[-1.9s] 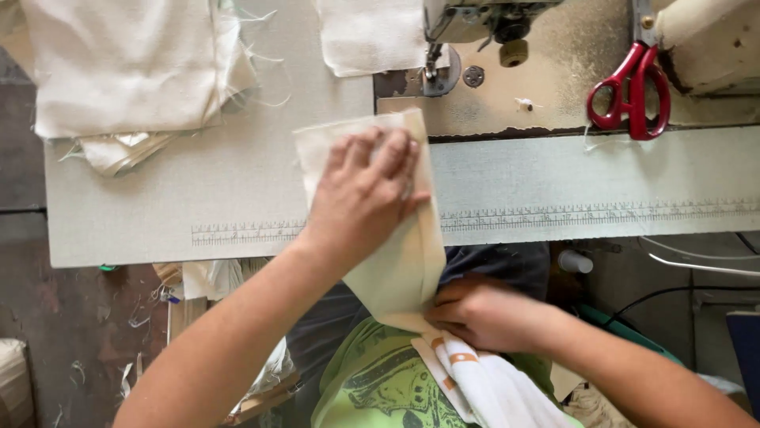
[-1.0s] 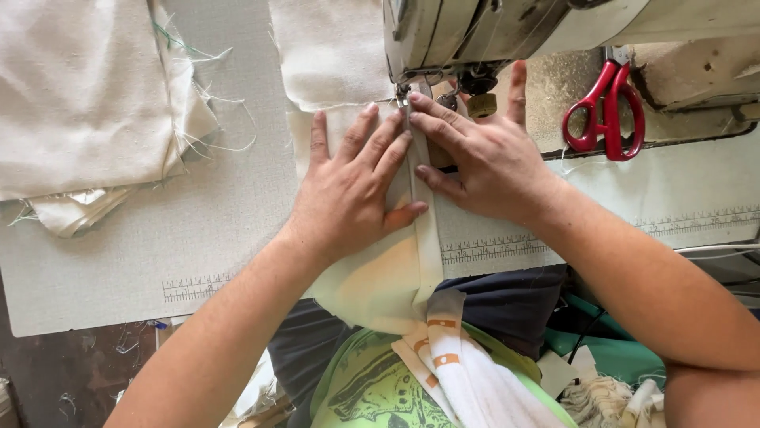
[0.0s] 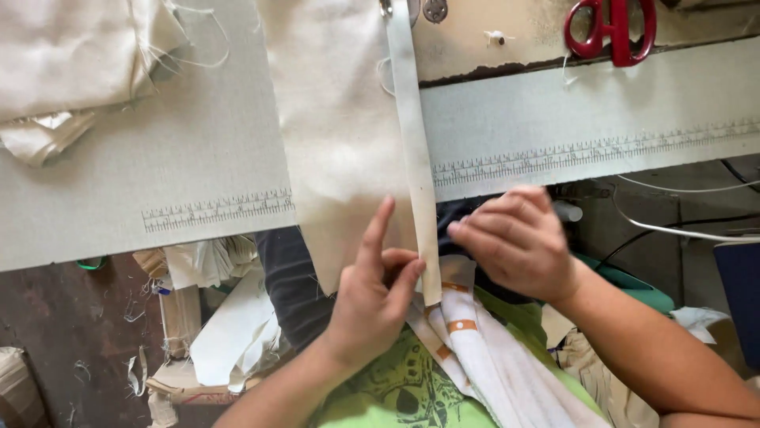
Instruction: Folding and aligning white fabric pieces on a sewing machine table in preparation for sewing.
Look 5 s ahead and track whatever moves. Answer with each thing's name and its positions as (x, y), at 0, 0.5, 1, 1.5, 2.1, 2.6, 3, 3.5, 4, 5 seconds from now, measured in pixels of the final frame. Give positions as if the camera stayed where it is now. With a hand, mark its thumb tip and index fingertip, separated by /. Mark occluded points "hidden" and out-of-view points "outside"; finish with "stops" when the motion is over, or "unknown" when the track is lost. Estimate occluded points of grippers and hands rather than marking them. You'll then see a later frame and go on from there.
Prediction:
white fabric piece: (354, 137) (355, 151) (352, 109) (337, 53) outside outside outside outside stops
white fabric piece: (69, 53) (69, 53) (69, 53) (69, 53) (69, 53) (69, 53) (69, 53) (61, 23) (400, 184) (386, 178)
left hand: (424, 268)/(387, 200) (425, 195)/(412, 163) (426, 188)/(409, 118) (416, 177)/(398, 103) (406, 111)/(384, 23) (394, 24)/outside outside outside/(24, 19) (265, 118)/(271, 69) (246, 119)/(246, 116)
right hand: (464, 239)/(450, 230) (454, 288)/(432, 277) (451, 244)/(430, 235) (448, 196)/(420, 174) (436, 135)/(409, 113) (426, 66)/(388, 35) (483, 33)/(449, 5) (441, 119)/(426, 102) (508, 117)/(502, 112) (517, 132)/(529, 129)

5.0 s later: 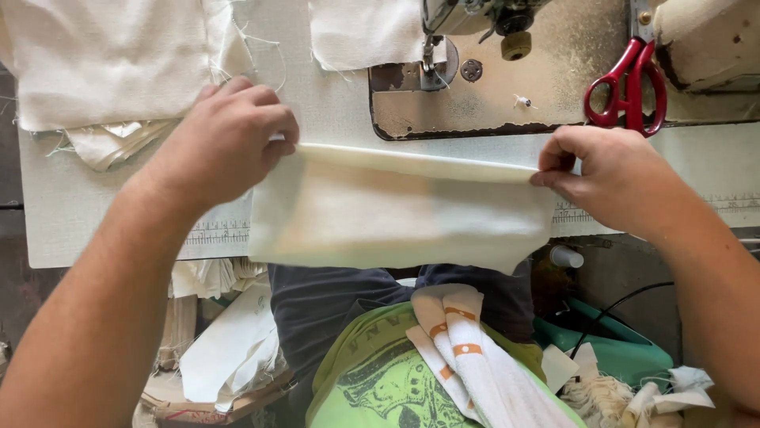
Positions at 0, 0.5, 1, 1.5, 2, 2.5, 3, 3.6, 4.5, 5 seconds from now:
white fabric piece: (401, 208) (382, 215) (388, 197) (379, 168) (378, 156) (381, 166) (386, 186) (386, 152) (378, 65) (371, 23)
left hand: (291, 146)/(290, 143) (286, 142)/(285, 153) (438, 178)/(435, 138) (434, 153)/(432, 88) (437, 143)/(435, 77) (431, 282)/(430, 248) (446, 232)/(448, 208) (456, 237)/(447, 196) (441, 186)/(430, 98) (435, 127)/(422, 44)
right hand: (537, 182)/(548, 181) (531, 215)/(526, 205) (443, 301)/(438, 287) (436, 139)/(432, 84) (436, 123)/(429, 61) (489, 247)/(485, 242) (469, 324)/(450, 320) (468, 284)/(452, 275) (461, 200)/(443, 180) (453, 146)/(437, 119)

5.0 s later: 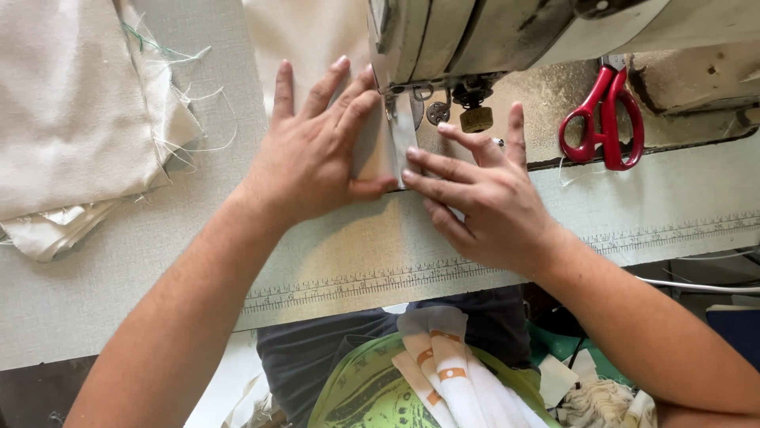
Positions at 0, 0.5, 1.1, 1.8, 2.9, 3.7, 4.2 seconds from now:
white fabric piece: (323, 77) (317, 47) (315, 82) stops
white fabric piece: (74, 107) (74, 107) (70, 102) (408, 251) (375, 236) (361, 253) (358, 231)
left hand: (401, 185)/(379, 96) (391, 112)/(374, 20) (69, 100)/(63, 109) (261, 207)/(268, 215) (249, 172)/(259, 173) (408, 244)/(390, 194) (407, 230)/(398, 163)
right hand: (422, 206)/(402, 179) (426, 130)/(396, 111) (447, 232)/(434, 218) (515, 219)/(514, 202) (521, 231)/(525, 228) (428, 375)/(413, 366) (400, 213)/(393, 144)

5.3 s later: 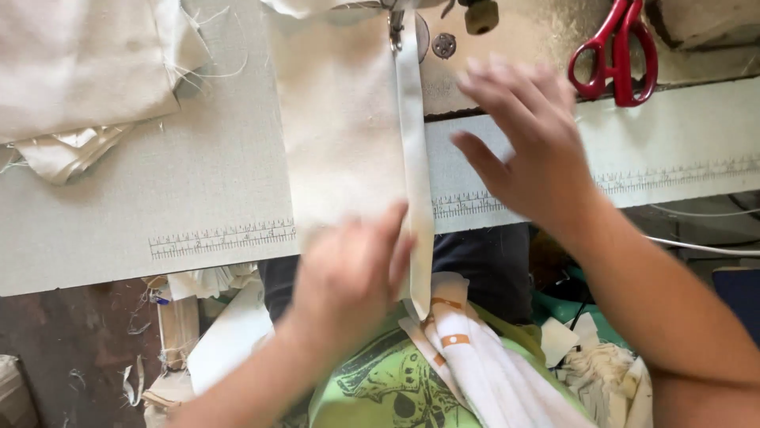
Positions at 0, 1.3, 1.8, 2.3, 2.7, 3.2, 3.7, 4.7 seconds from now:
white fabric piece: (350, 155) (358, 129) (346, 88) (336, 22) outside outside (321, 2) (321, 2)
white fabric piece: (81, 65) (81, 65) (81, 65) (81, 65) (81, 65) (81, 65) (92, 47) (396, 196)
left hand: (412, 238)/(403, 207) (440, 229)/(426, 175) (425, 210)/(409, 136) (410, 145)/(392, 73) (408, 89)/outside (357, 15)/outside (70, 29)/(71, 42) (243, 147)/(254, 155)
right hand: (450, 136)/(461, 86) (450, 272)/(437, 259) (448, 226)/(431, 208) (433, 170)/(419, 149) (429, 121)/(411, 93) (454, 61)/(424, 32) (460, 153)/(448, 136) (538, 124)/(530, 142)

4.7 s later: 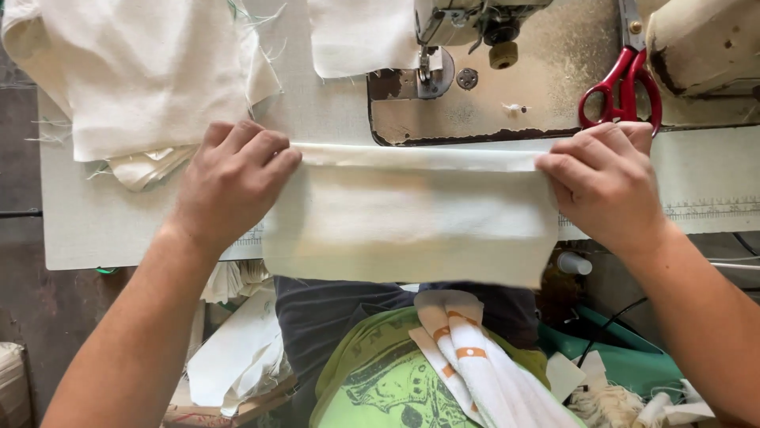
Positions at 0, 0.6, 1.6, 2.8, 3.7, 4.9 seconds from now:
white fabric piece: (410, 214) (399, 206) (383, 214) (380, 166) (391, 191) (380, 91)
left hand: (282, 150)/(291, 157) (295, 137)/(293, 137) (436, 200)/(431, 146) (442, 248)/(433, 206) (449, 246)/(441, 215) (438, 218)/(426, 136)
right hand: (548, 150)/(540, 165) (540, 174)/(540, 161) (455, 193)/(453, 169) (458, 154)/(474, 111) (466, 331)/(449, 318) (456, 231)/(440, 211)

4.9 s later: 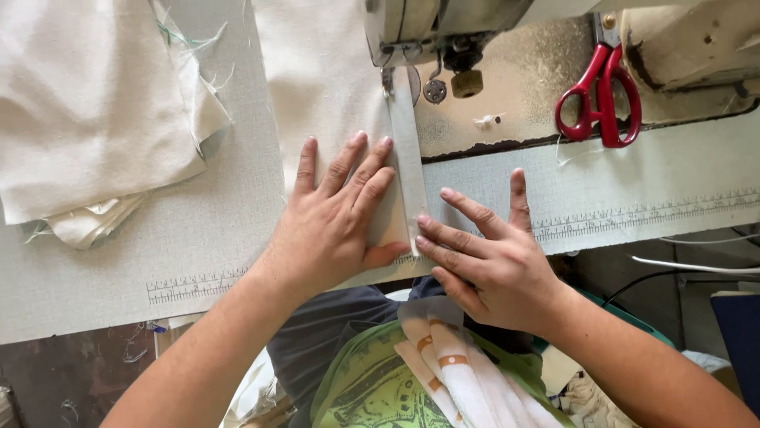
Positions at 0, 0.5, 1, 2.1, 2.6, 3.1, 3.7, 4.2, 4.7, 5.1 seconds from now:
white fabric piece: (335, 125) (324, 67) (318, 30) (311, 54) stops
white fabric piece: (93, 105) (93, 105) (93, 105) (343, 182) (398, 210) (387, 224) (385, 226) (375, 221) (375, 232) (362, 218)
left hand: (413, 251)/(392, 164) (399, 174)/(383, 91) (393, 104)/(378, 25) (340, 222)/(316, 166) (233, 151)/(252, 162) (229, 168)/(243, 176) (237, 176)/(237, 182) (234, 149)/(233, 177) (425, 226)/(405, 159) (407, 193)/(399, 131)
right hand: (433, 267)/(414, 246) (421, 206)/(406, 185) (412, 132)/(388, 117) (420, 208)/(415, 179) (513, 154)/(517, 145) (533, 161)/(527, 173) (513, 191)/(520, 185) (516, 225)/(511, 219) (428, 345)/(412, 336) (402, 184)/(402, 128)

